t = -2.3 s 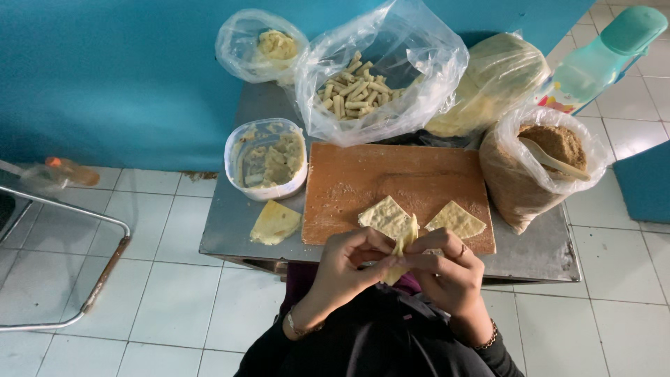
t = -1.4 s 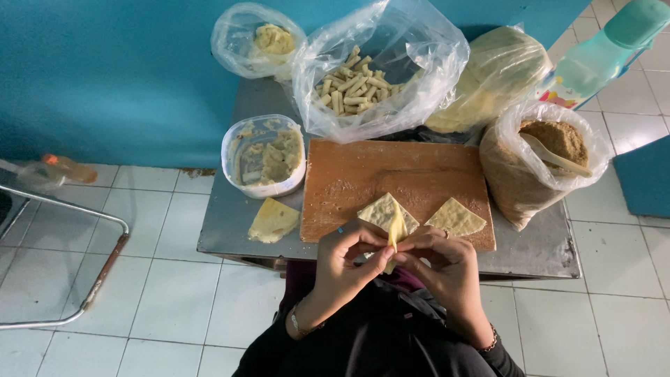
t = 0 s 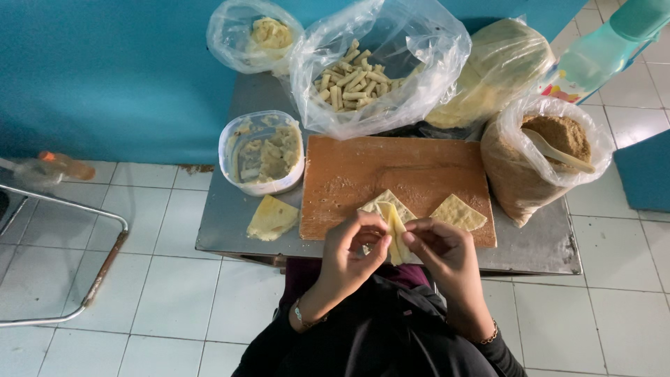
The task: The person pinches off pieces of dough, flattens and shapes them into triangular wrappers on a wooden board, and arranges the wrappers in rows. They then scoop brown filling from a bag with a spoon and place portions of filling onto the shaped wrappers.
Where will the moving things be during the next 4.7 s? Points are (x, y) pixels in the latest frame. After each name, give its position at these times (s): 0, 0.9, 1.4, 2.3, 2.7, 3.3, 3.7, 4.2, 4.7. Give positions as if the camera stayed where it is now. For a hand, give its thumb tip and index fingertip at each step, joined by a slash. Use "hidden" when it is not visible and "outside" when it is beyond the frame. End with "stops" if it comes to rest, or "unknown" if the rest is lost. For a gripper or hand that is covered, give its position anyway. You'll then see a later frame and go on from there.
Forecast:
stack of yellow triangular wrappers: (396, 232) (392, 225) (397, 225) (400, 233) (393, 226) (304, 198) (292, 198) (305, 198) (306, 199)
thin triangular wrapper: hidden hidden hidden hidden (427, 215) (405, 191) (336, 203) (331, 209) (331, 209)
left hand: (391, 238)/(387, 230) (393, 248)/(391, 239) (399, 251)/(395, 243) (390, 242)/(386, 237) (367, 232)/(360, 230) (280, 210)/(273, 213) (273, 206)/(265, 210) (284, 207)/(279, 211) (286, 206)/(279, 209)
right hand: (408, 238)/(404, 231) (408, 255)/(405, 240) (405, 254)/(410, 242) (429, 224)/(425, 223) (457, 210)/(448, 202) (414, 177)/(415, 178) (308, 220)/(319, 223) (412, 218)/(419, 213) (417, 221)/(421, 204)

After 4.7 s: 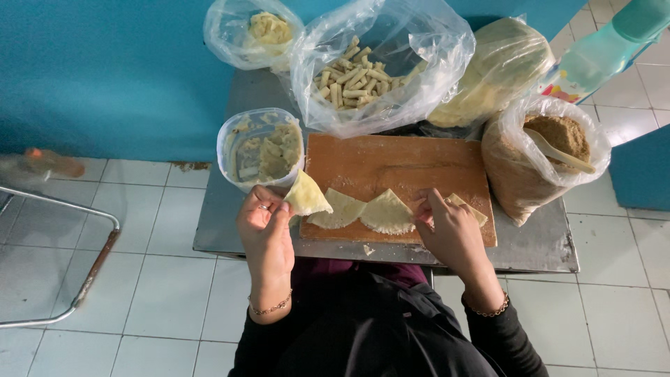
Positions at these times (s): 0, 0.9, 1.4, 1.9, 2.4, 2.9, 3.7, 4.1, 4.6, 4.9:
stack of yellow triangular wrappers: (307, 197) (315, 200) (363, 201) (363, 211) (381, 211) (374, 217) (348, 206) (352, 207) (351, 206) (370, 208)
thin triangular wrapper: hidden hidden hidden hidden hidden (407, 210) (440, 164) (448, 174) stops
thin triangular wrapper: (387, 214) (392, 215) (401, 217) stops
left hand: (286, 204)/(280, 208) (296, 207)/(288, 211) (362, 225)/(365, 222) (384, 237)/(382, 226) (384, 232)/(380, 222) (364, 223)/(354, 213) (339, 210)/(329, 201) (344, 211)/(333, 200) (344, 211)/(334, 200) (366, 216)/(356, 206)
right hand: (416, 219)/(420, 201) (378, 223)/(377, 213) (366, 232)/(378, 207) (385, 238)/(383, 222) (396, 221)/(395, 217) (428, 201)/(416, 203) (441, 163)/(449, 165) (474, 164)/(473, 152) (479, 174)/(470, 169) (398, 227)/(401, 210)

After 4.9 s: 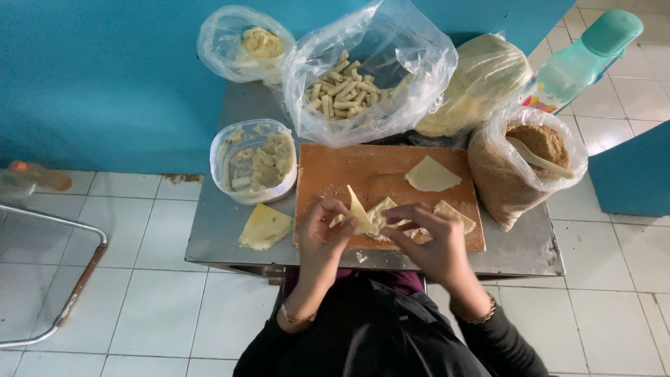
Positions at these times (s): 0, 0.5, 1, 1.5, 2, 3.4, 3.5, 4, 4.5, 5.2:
stack of yellow triangular wrappers: (359, 213) (370, 208) (369, 221) (365, 221) (385, 239) (269, 228) stops
thin triangular wrapper: hidden hidden hidden hidden hidden (411, 171) (378, 169) (343, 179) (357, 174) (357, 174)
left hand: (355, 221)/(345, 211) (371, 230)/(365, 219) (374, 231)/(364, 223) (379, 242)/(386, 236) (377, 248)/(370, 226) (250, 232)/(244, 220) (261, 228)/(255, 217) (245, 193)/(240, 185) (215, 188)/(200, 176) (225, 188)/(212, 175)
right hand: (387, 231)/(389, 214) (380, 231)/(382, 219) (381, 249)/(382, 224) (391, 247)/(390, 234) (402, 230)/(400, 228) (416, 160)/(419, 161) (378, 160)/(386, 167) (336, 168)/(345, 168) (290, 172)/(266, 165) (302, 179)/(269, 169)

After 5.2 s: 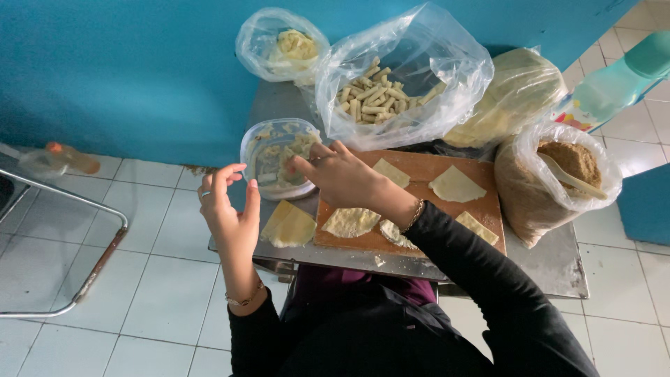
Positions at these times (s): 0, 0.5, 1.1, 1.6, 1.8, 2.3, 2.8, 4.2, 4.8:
left hand: (254, 182)/(243, 168) (269, 184)/(259, 170) (381, 205)/(382, 183) (385, 208)/(389, 184) (384, 207)/(390, 185) (383, 206)/(391, 185) (381, 205)/(388, 187) (408, 249)/(408, 233) (408, 248)/(409, 233)
right hand: (327, 179)/(297, 167) (332, 179)/(305, 158) (407, 177)/(406, 159) (405, 187)/(394, 165) (408, 183)/(394, 163) (400, 187)/(384, 159) (400, 201)/(382, 175) (442, 238)/(421, 210) (445, 235)/(422, 208)

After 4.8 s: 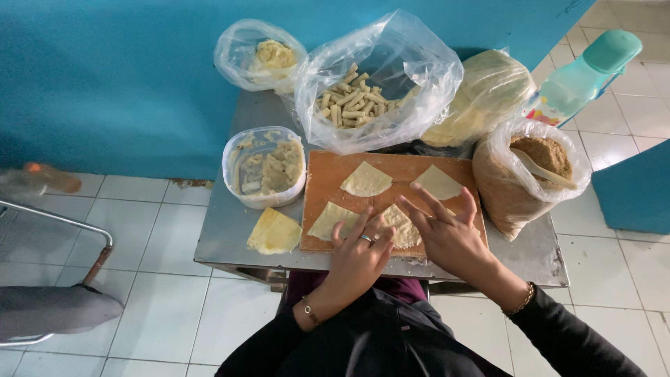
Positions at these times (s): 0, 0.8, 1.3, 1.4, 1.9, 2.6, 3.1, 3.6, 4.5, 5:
left hand: (391, 245)/(391, 230) (391, 246)/(386, 233) (392, 245)/(385, 235) (401, 244)/(395, 230) (448, 268)/(447, 235) (447, 263)/(449, 233) (446, 263)/(449, 235) (445, 262)/(446, 237) (446, 262)/(448, 235) (444, 270)/(443, 254)
right hand: (426, 230)/(403, 204) (417, 240)/(394, 213) (471, 231)/(453, 207) (484, 240)/(474, 221) (483, 251)/(469, 227) (479, 245)/(460, 224) (472, 245)/(449, 215) (464, 241)/(447, 212) (479, 251)/(467, 227) (417, 233)/(412, 211)

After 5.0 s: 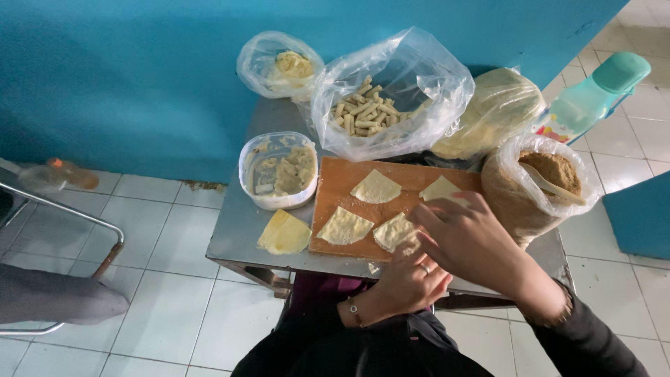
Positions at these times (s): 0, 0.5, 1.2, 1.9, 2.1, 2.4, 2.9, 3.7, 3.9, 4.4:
left hand: (449, 281)/(448, 264) (222, 128)/(240, 126) (231, 150)/(261, 133) (232, 153)/(260, 136) (234, 151)/(261, 134) (229, 126)/(266, 123) (241, 159)/(244, 143) (348, 253)/(343, 228) (349, 257)/(342, 231) (347, 259)/(342, 234)
right hand: (422, 240)/(418, 218) (337, 200)/(338, 179) (316, 209)/(293, 189) (317, 213)/(303, 194) (319, 207)/(306, 193) (361, 200)/(346, 185) (367, 231)/(344, 211) (365, 231)/(341, 207) (367, 234)/(338, 212) (364, 223)/(342, 203)

